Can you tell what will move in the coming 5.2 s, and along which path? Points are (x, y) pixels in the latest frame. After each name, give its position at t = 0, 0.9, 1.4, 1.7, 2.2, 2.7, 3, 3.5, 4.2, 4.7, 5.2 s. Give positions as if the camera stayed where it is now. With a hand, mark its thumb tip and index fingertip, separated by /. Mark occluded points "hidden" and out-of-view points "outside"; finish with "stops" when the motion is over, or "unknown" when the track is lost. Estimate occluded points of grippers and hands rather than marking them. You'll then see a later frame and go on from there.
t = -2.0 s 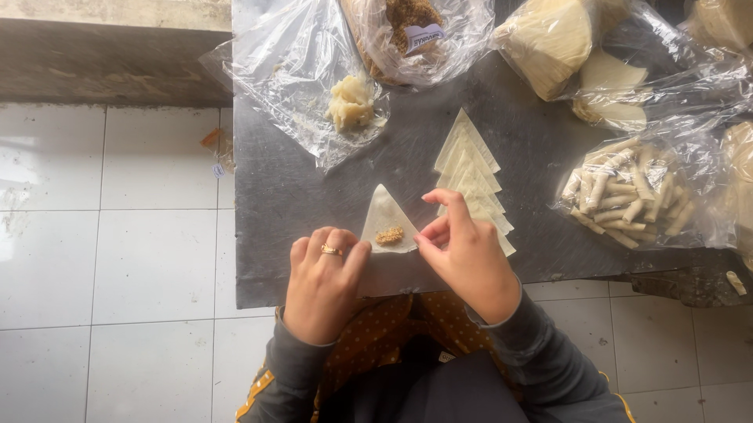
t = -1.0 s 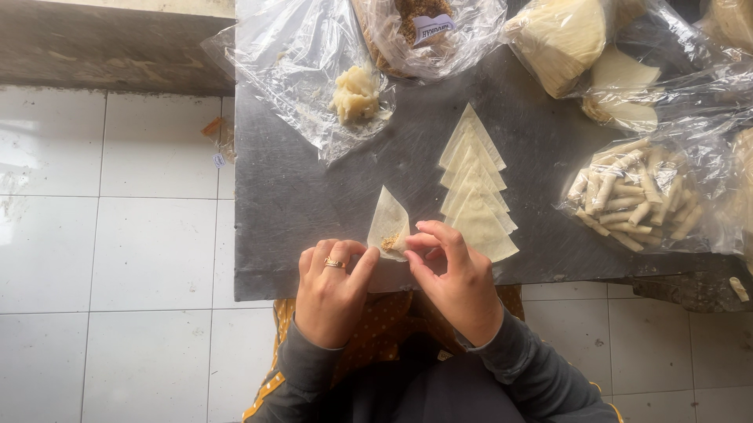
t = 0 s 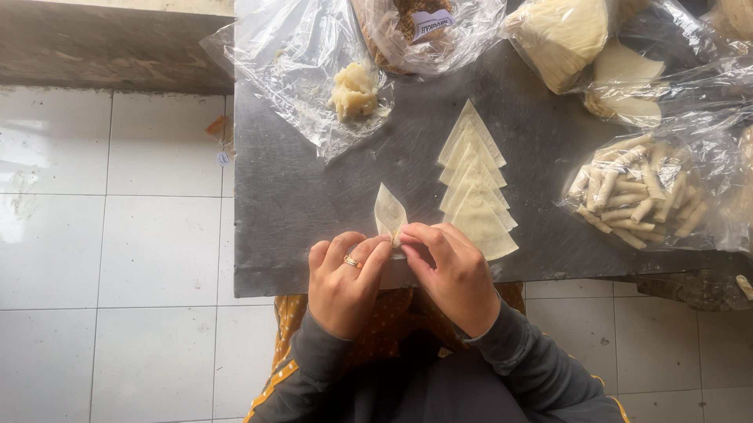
left hand: (377, 253)/(386, 239) (390, 243)/(386, 232) (380, 262)/(381, 249) (375, 258)/(384, 252) (346, 249)/(329, 235) (385, 252)/(387, 246) (384, 246)/(381, 244) (386, 242)/(381, 243) (379, 244)/(381, 242) (378, 245)/(380, 246) (380, 240)/(383, 240)
right hand: (404, 248)/(408, 227) (402, 246)/(401, 234) (400, 263)/(400, 230) (401, 267)/(392, 224) (399, 258)/(387, 227) (394, 252)/(384, 225) (396, 246)/(389, 206) (397, 242)/(406, 215) (407, 247)/(397, 239) (401, 246)/(404, 223) (397, 242)/(399, 227)

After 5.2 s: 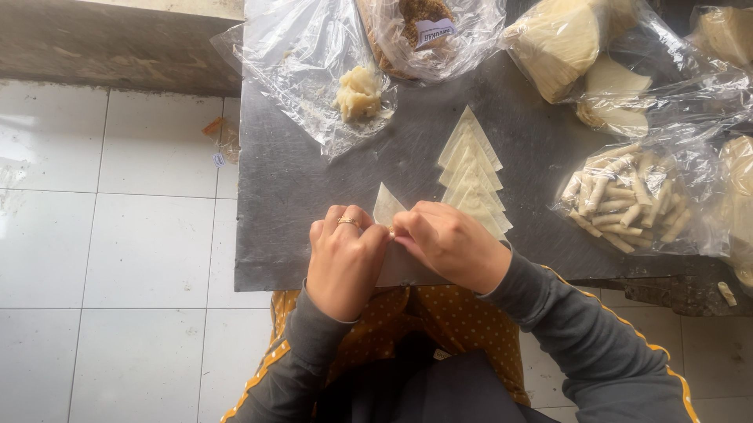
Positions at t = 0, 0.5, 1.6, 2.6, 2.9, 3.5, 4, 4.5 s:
triangular pastry wrapper with filling: (387, 213) (389, 212) (390, 206) (386, 200) (383, 201) (384, 198) (387, 197) (390, 198)
left hand: (381, 237)/(383, 237) (380, 237)/(382, 237) (385, 225)/(380, 236) (380, 219)/(383, 221) (377, 222)/(383, 220) (381, 217)/(382, 215) (381, 210)/(383, 213) (379, 204)/(381, 209)
right hand: (397, 239)/(400, 223) (400, 233)/(407, 209) (402, 230)/(411, 219) (399, 220)/(402, 210) (398, 213)/(399, 190) (396, 214)/(398, 204) (395, 213)/(401, 200) (395, 206)/(407, 191)

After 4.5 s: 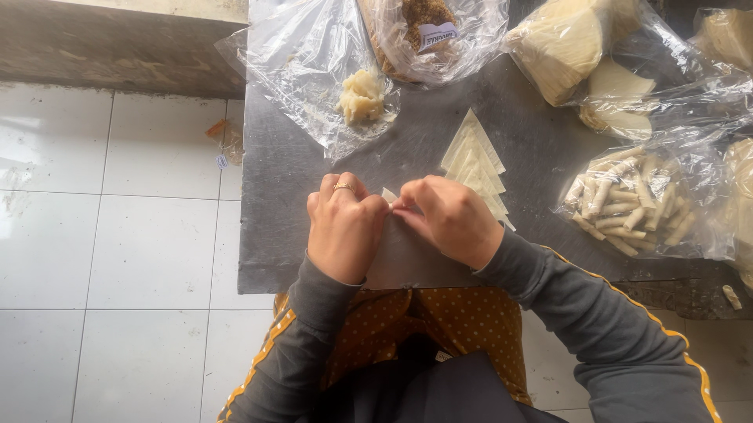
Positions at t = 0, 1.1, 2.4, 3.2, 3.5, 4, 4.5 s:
triangular pastry wrapper with filling: (389, 201) (385, 194) (383, 182) (378, 180) (377, 180) (591, 200) (741, 205)
left hand: (378, 207)/(380, 213) (375, 198)/(376, 201) (363, 187)/(370, 185) (357, 190)/(369, 179) (353, 186)/(365, 170) (342, 184)/(345, 153) (341, 182)/(341, 161)
right hand: (395, 210)/(406, 195) (393, 197)/(402, 179) (402, 193)/(398, 134) (384, 188)/(376, 135) (382, 185)/(372, 137) (594, 211)/(694, 154) (745, 217)/outside

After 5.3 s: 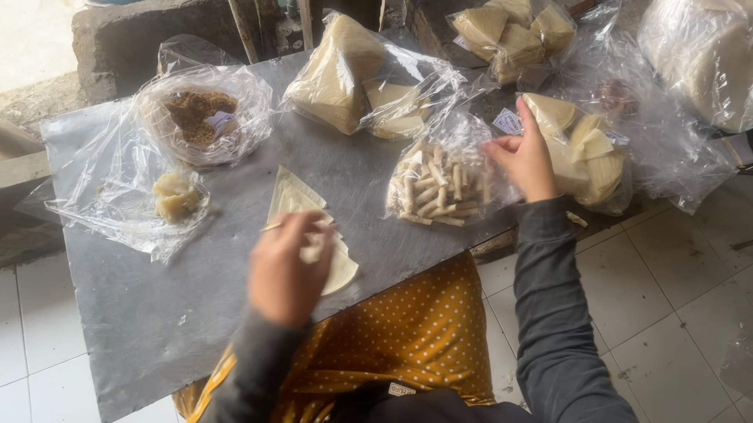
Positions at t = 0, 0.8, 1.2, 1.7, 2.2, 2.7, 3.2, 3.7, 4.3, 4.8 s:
clear plastic bag of rolled pastries: (445, 180) (468, 191) (452, 193) (452, 189) (459, 178) (465, 182) (449, 198) stops
left hand: (329, 235)/(320, 226) (430, 192)/(413, 197) (422, 219)/(412, 206) (423, 213)/(414, 201) (422, 170)/(422, 168) (408, 158)/(424, 168) (354, 232)/(352, 213) (276, 308)/(270, 293) (318, 331)/(304, 288) (314, 336)/(298, 293)
right hand: (485, 141)/(531, 93) (490, 183)/(498, 147) (460, 217)/(466, 162) (468, 209)/(495, 158) (509, 169)/(566, 132) (547, 182)/(559, 146) (522, 225)/(585, 211) (440, 247)/(464, 244) (237, 153)/(203, 119) (230, 126)/(173, 81)

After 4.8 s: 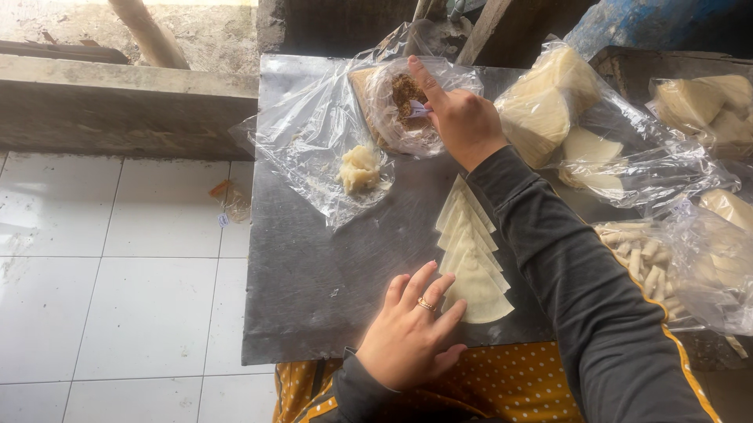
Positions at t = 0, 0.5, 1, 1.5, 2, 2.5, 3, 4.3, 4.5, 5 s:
small white paper scoop: (420, 109) (424, 104) (480, 224) (490, 282) (487, 293) (488, 295) (487, 293) (530, 288) (532, 287) (538, 284)
left hand: (459, 350)/(461, 303) (458, 350)/(459, 304) (459, 339)/(459, 296) (461, 330)/(465, 292) (460, 329)/(462, 294) (456, 327)/(458, 292) (462, 315)/(460, 289) (484, 311)/(481, 299) (484, 308)/(479, 301) (477, 306)/(477, 299)
right hand: (426, 114)/(415, 58) (436, 106)/(468, 39) (496, 218)/(521, 152) (501, 272)/(495, 247) (510, 302)/(486, 301) (514, 313)/(491, 320) (511, 308)/(493, 310) (546, 287)/(582, 302) (546, 279)/(592, 297) (550, 278)/(601, 292)

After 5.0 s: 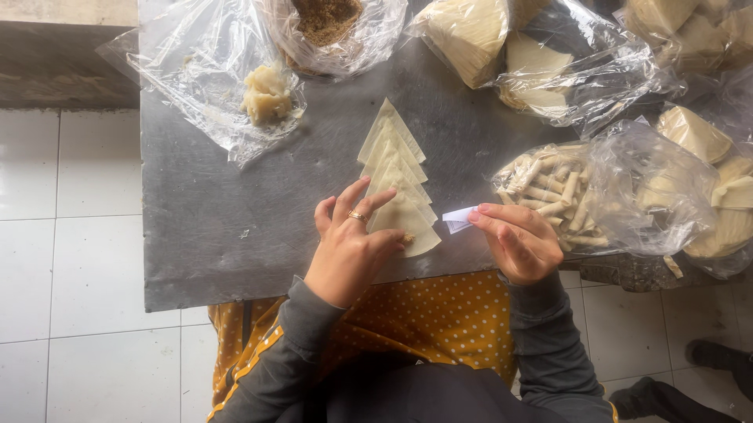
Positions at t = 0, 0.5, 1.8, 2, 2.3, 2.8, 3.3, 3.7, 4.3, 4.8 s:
small white paper scoop: (459, 220) (461, 220) (345, 7) (364, 59) (407, 193) (404, 235) (422, 221) (424, 213) (342, 7) (339, 7)
left hand: (401, 248)/(400, 241) (412, 249)/(408, 241) (339, 226)/(339, 223) (341, 224)/(339, 221) (355, 228)/(351, 221) (384, 248)/(380, 223) (395, 248)/(390, 226) (396, 244)/(397, 235) (405, 263)/(404, 221) (404, 265)/(402, 218)
right hand: (476, 213)/(508, 222) (479, 214)/(514, 222) (364, 1)/outside (384, 54)/outside (428, 179)/(442, 107) (427, 252)/(397, 254) (449, 233)/(439, 236) (446, 205)/(477, 207) (362, 1)/outside outside

